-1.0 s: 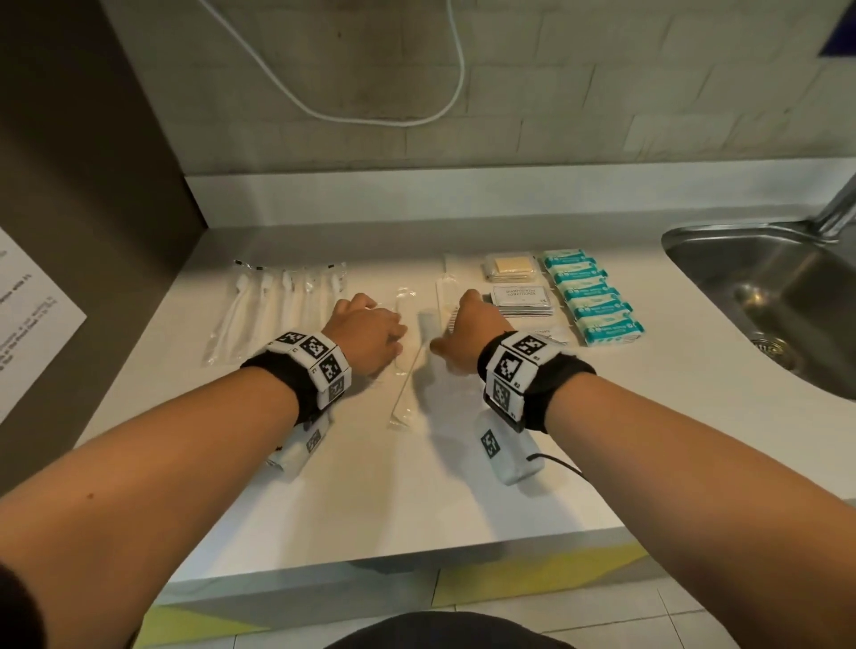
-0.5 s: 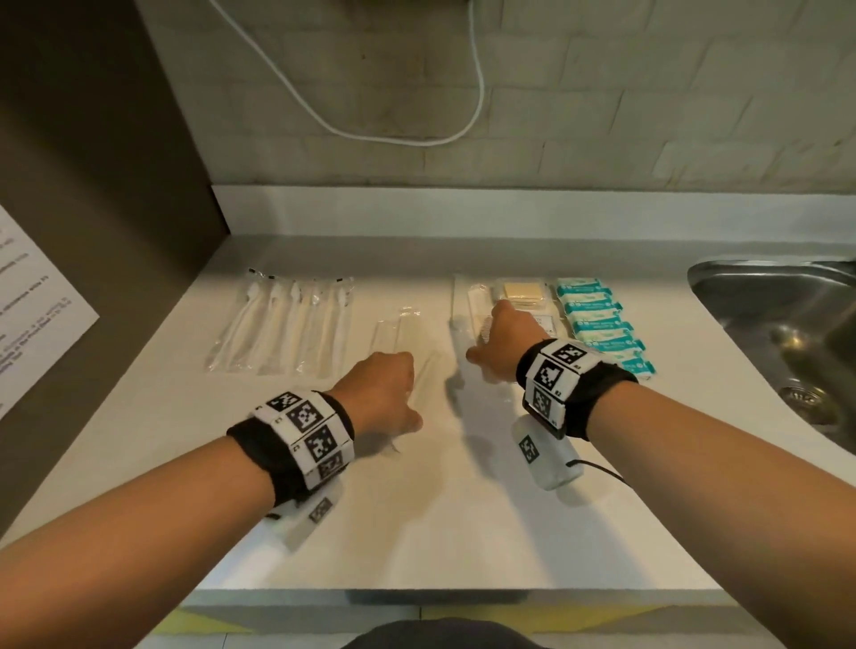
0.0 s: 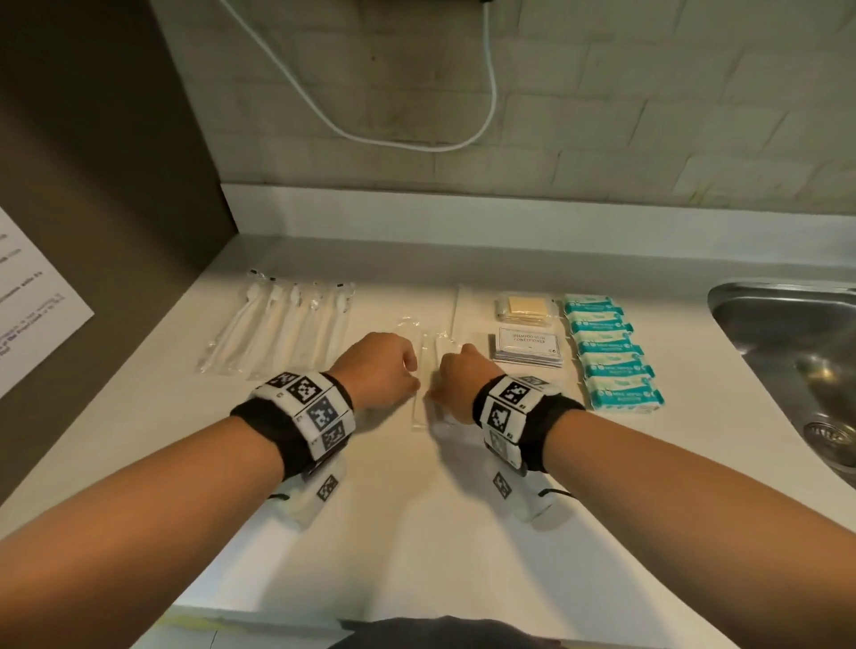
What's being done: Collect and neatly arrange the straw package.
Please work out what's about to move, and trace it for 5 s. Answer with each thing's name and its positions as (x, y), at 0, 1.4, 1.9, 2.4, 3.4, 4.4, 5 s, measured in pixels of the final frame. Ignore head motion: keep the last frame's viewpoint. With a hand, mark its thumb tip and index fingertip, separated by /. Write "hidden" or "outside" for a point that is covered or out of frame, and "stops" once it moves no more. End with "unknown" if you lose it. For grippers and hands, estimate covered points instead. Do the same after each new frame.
clear-wrapped white straw packet: (423, 381) (417, 336) (417, 344) stops
clear-wrapped white straw packet: (443, 361) (439, 332) (444, 342) stops
left hand: (418, 380)/(415, 367) (439, 372)/(419, 361) (437, 395)/(446, 364) (438, 402)/(437, 378) (417, 389)/(418, 363) (398, 385)/(398, 351) (399, 396)/(401, 361)
right hand: (433, 389)/(446, 374) (454, 372)/(461, 375) (464, 401)/(467, 386) (455, 393)/(468, 381) (432, 393)/(444, 376) (402, 399)/(411, 358) (403, 399)/(413, 365)

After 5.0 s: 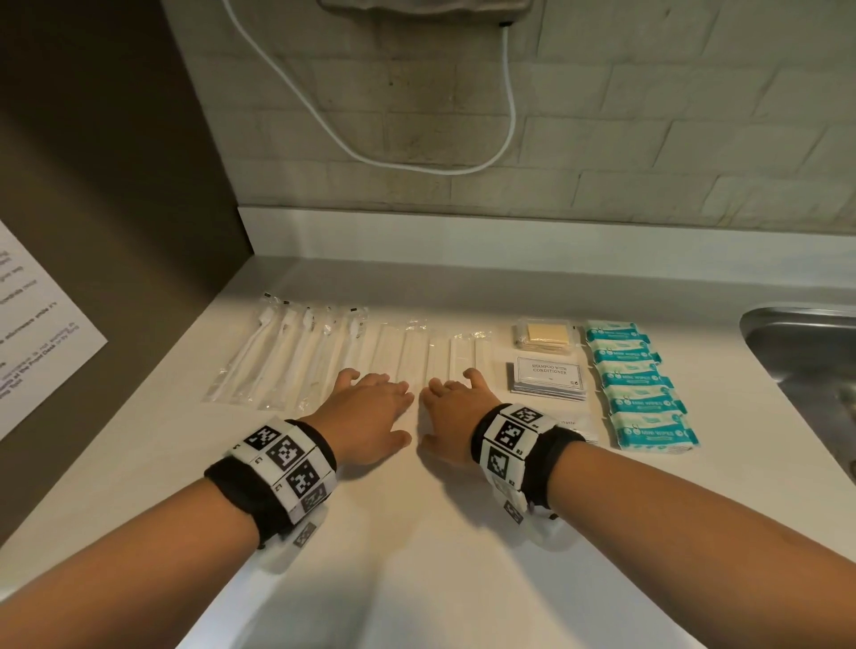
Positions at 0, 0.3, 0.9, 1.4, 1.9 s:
left hand: (412, 430)/(415, 391) (414, 407)/(412, 372) (383, 396)/(386, 373) (387, 401)/(387, 379) (389, 402)/(387, 380)
right hand: (417, 433)/(427, 395) (409, 419)/(423, 390) (399, 425)/(406, 384) (400, 424)/(406, 389) (400, 426)/(407, 391)

